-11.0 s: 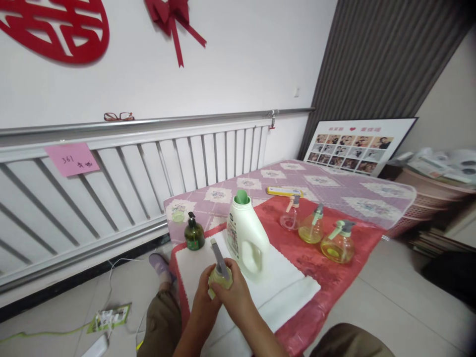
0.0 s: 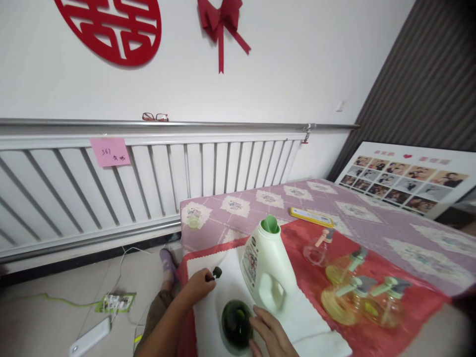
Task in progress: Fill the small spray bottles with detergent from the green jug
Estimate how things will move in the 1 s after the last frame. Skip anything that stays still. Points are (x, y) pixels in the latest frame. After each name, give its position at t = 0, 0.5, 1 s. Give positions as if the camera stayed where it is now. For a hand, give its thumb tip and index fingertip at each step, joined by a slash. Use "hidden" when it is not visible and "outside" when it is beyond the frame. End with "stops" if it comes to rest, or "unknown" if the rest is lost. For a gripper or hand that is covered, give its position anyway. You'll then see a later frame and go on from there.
left hand: (211, 282)/(213, 281) (206, 278)/(202, 262) outside/(228, 298)

